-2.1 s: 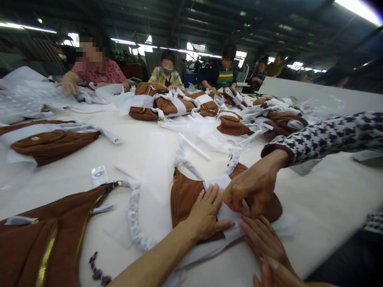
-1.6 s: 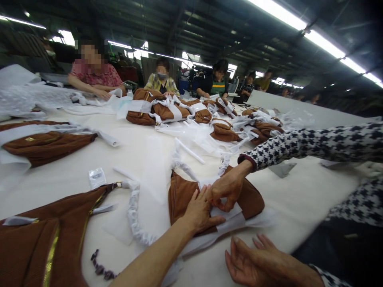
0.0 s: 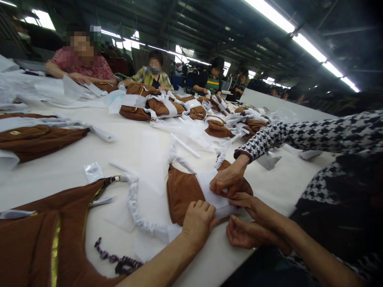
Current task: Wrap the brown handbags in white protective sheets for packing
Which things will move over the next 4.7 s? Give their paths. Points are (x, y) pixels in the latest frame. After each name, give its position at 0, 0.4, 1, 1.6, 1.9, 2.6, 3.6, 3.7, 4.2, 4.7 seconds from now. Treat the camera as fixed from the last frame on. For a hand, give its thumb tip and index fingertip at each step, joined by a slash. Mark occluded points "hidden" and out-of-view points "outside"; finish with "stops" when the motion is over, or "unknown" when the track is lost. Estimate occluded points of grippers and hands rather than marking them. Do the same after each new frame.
brown handbag: (200, 195) (203, 194) (202, 195) (201, 193) (198, 195) (198, 195) (204, 192) (203, 194) (203, 194) (206, 187)
long white protective sheet: (213, 194) (215, 198) (214, 195) (215, 196) (211, 202) (212, 199) (214, 194) (215, 194) (211, 192) (215, 184)
left hand: (217, 223)/(214, 214) (216, 217)/(217, 212) (215, 218)/(215, 213) (214, 219)/(213, 215) (215, 218)/(212, 215) (214, 219)/(211, 216) (213, 216)/(210, 215) stops

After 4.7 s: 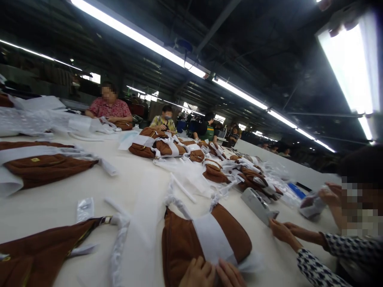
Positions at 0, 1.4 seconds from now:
right hand: (231, 272)/(222, 261) outside

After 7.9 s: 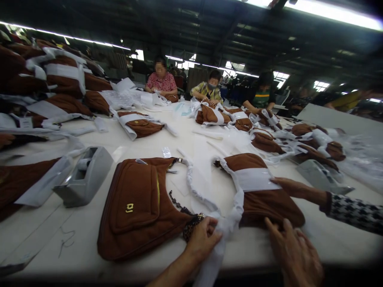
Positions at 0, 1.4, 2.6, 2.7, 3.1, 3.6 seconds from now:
brown handbag with gold logo: (141, 206) (157, 217) (162, 226) (162, 223) (164, 217) (166, 209)
leopard-print bag charm: (190, 226) hidden (198, 181) (199, 181) (193, 183) (198, 176)
left hand: (221, 235)/(220, 225) (140, 265)/(145, 243) (100, 239)/(99, 235) (101, 233)/(100, 229) (114, 214)/(114, 212) (181, 196)/(181, 183)

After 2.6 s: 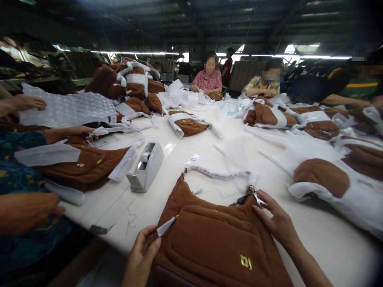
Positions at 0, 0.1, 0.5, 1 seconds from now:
brown handbag with gold logo: (212, 243) (213, 239) (212, 230) (219, 225)
leopard-print bag charm: (256, 199) (257, 200) (247, 199) (260, 194)
left hand: (159, 236)/(156, 228) (160, 230)/(157, 222) (169, 212)/(167, 208) (247, 221)/(240, 200)
right hand: (260, 208)/(261, 195) (268, 205)/(269, 198) (254, 186)/(256, 192) (260, 184)/(260, 184)

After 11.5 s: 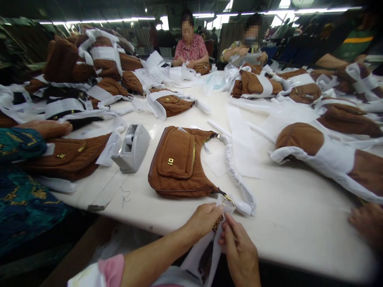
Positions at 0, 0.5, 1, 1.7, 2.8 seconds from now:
leopard-print bag charm: (218, 225) (220, 221) (226, 226) (230, 223) (223, 218)
small white protective sheet: (208, 249) (211, 247) (222, 250) (220, 247) (220, 242)
left hand: (224, 210)/(227, 220) (232, 223)/(229, 215) (231, 221)/(222, 217) (231, 213)/(234, 216) (234, 216)/(232, 219)
right hand: (224, 226)/(224, 214) (229, 220)/(223, 211) (236, 225)/(230, 216) (235, 227)/(233, 220) (235, 225)/(233, 215)

